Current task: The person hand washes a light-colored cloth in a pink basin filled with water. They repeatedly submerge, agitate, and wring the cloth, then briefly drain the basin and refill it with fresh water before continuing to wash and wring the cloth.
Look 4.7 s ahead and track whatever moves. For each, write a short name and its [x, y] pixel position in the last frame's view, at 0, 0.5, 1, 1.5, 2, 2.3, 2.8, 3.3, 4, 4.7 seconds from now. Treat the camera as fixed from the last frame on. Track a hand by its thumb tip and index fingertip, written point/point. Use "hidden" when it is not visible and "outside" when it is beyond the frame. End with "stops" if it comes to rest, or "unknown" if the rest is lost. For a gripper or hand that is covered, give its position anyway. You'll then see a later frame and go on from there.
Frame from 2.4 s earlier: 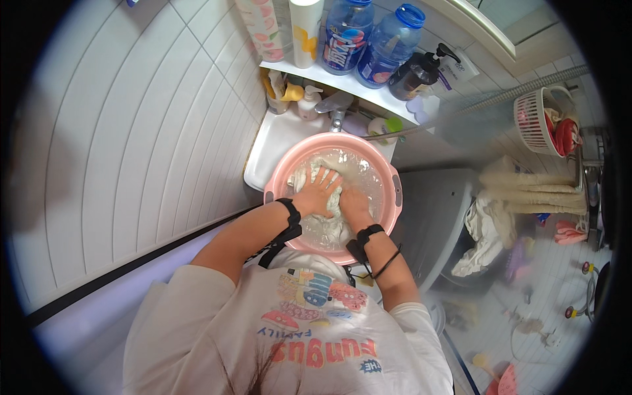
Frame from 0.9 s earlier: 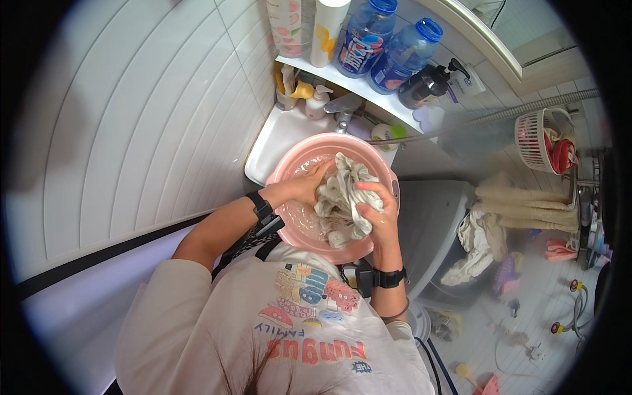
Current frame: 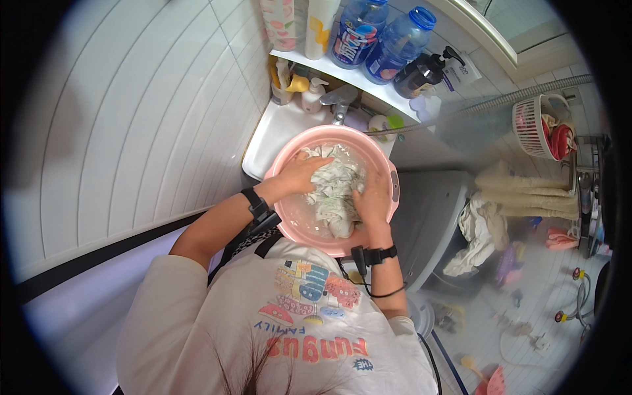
light-colored patterned cloth: [336, 190] [328, 201] [329, 200] [328, 199] [325, 203] [328, 202] [329, 200] [341, 186] [336, 184] [351, 183]
left hand: [311, 186]/[332, 159] [308, 186]/[322, 178] [316, 174]/[341, 156] [310, 186]/[335, 160] [310, 182]/[320, 173] [314, 177]/[330, 165] [318, 176]/[325, 163] [345, 173]/[356, 153] [333, 159]/[332, 150] [371, 182]/[362, 151]
right hand: [355, 190]/[369, 165] [332, 197]/[336, 191] [331, 189]/[343, 157] [327, 192]/[335, 165] [334, 203]/[333, 181] [326, 187]/[343, 165] [337, 180]/[338, 170] [363, 164]/[344, 163] [342, 171]/[354, 162] [368, 173]/[362, 162]

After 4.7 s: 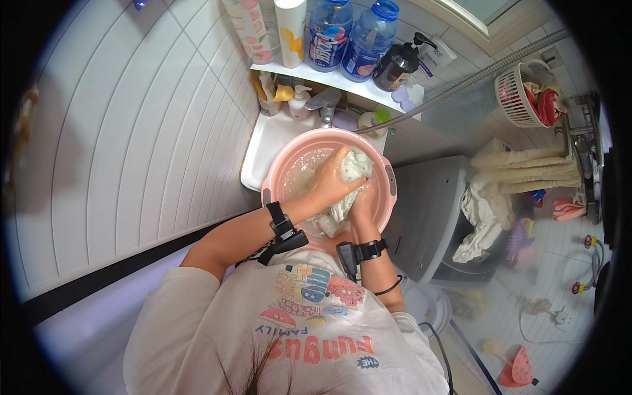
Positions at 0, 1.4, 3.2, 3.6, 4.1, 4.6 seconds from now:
light-colored patterned cloth: [347, 183] [334, 188] [324, 203] [325, 208] [332, 200] [326, 204]
left hand: [365, 179]/[352, 150] [311, 166]/[309, 152] [318, 208]/[338, 168] [320, 193]/[317, 185] [326, 180]/[332, 161] [320, 187]/[324, 179]
right hand: [362, 171]/[355, 161] [364, 204]/[361, 188] [337, 189]/[348, 172] [343, 195]/[343, 192] [356, 183]/[362, 173] [344, 196]/[342, 184]

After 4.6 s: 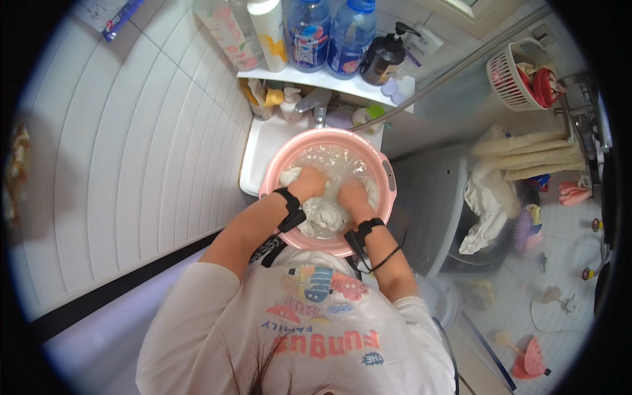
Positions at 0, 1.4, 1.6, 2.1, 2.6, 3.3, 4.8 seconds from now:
light-colored patterned cloth: [327, 203] [325, 193] [329, 191] [326, 195] [326, 192] [324, 186] [324, 192]
left hand: [320, 187]/[323, 179] [330, 157]/[334, 153] [337, 176]/[337, 153] [353, 172]/[344, 164] [335, 153]/[335, 157] [301, 176]/[313, 150] [310, 168]/[318, 158]
right hand: [345, 195]/[342, 182] [332, 166]/[341, 160] [358, 157]/[345, 155] [352, 165]/[339, 160] [357, 160]/[348, 160] [348, 192]/[347, 177] [369, 182]/[372, 179]

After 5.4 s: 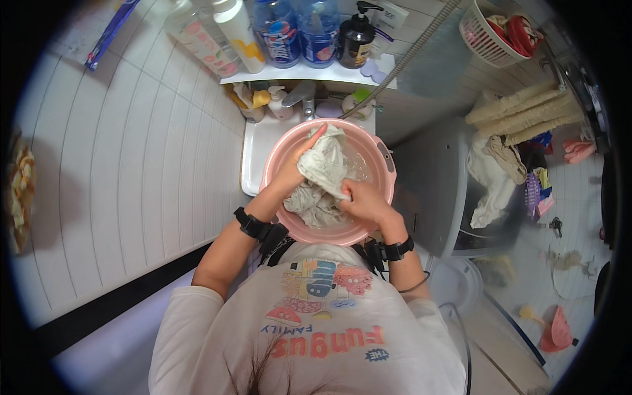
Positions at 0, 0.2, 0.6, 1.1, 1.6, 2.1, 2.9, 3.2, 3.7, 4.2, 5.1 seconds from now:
light-colored patterned cloth: [321, 175] [321, 175] [320, 188] [323, 187] [329, 196] [327, 193] [323, 196] [325, 201] [322, 199] [323, 184] [324, 179]
left hand: [323, 155]/[323, 127] [321, 160]/[320, 141] [330, 182]/[322, 169] [301, 174]/[324, 158] [322, 193]/[324, 180] [325, 175]/[337, 157] [330, 179]/[334, 161] [327, 191]/[323, 182] [322, 184]/[324, 164] [332, 174]/[339, 153] [337, 159]/[324, 127]
right hand: [343, 202]/[349, 194] [344, 212]/[351, 204] [331, 195]/[338, 172] [340, 197]/[336, 171] [335, 197]/[338, 173] [341, 187]/[351, 166] [334, 183]/[342, 162] [332, 193]/[337, 188] [333, 189]/[335, 173] [354, 157]/[345, 154] [334, 155]/[330, 146]

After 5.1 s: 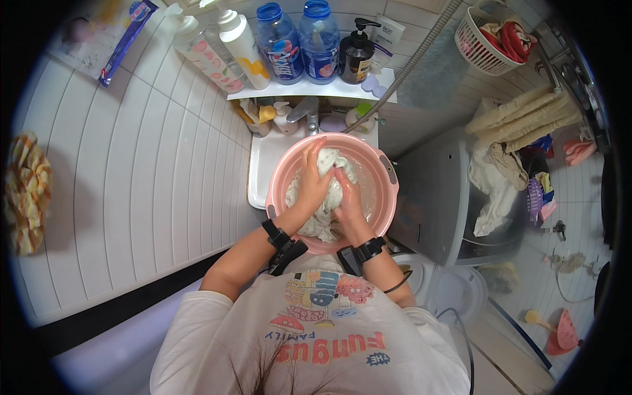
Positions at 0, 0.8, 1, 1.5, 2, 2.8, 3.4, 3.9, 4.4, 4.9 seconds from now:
light-colored patterned cloth: [328, 192] [326, 201] [326, 198] [333, 192] [337, 191] [337, 179] [358, 207] [332, 193] [322, 192] [329, 194]
left hand: [341, 172]/[328, 142] [348, 160]/[340, 166] [337, 154]/[339, 161] [324, 192]/[328, 182] [328, 231]/[336, 195] [328, 170]/[322, 144] [371, 236]/[385, 210] [249, 184]/[245, 173] [303, 170]/[314, 166] [309, 160]/[320, 156]
right hand: [338, 169]/[334, 160] [349, 165]/[335, 162] [348, 168]/[335, 164] [355, 174]/[350, 164] [369, 159]/[354, 156] [366, 186]/[378, 174] [336, 217]/[313, 217] [355, 199]/[343, 181] unknown

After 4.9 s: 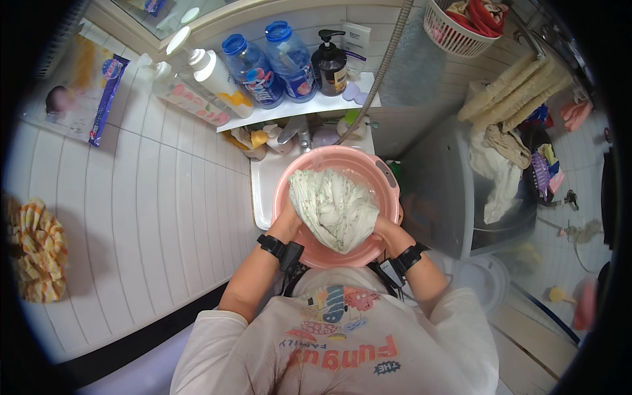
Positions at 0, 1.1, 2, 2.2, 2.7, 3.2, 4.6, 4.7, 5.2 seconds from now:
light-colored patterned cloth: [332, 207] [329, 201] [328, 195] [329, 198] [336, 188] [331, 195] [333, 218] [332, 216] [343, 175]

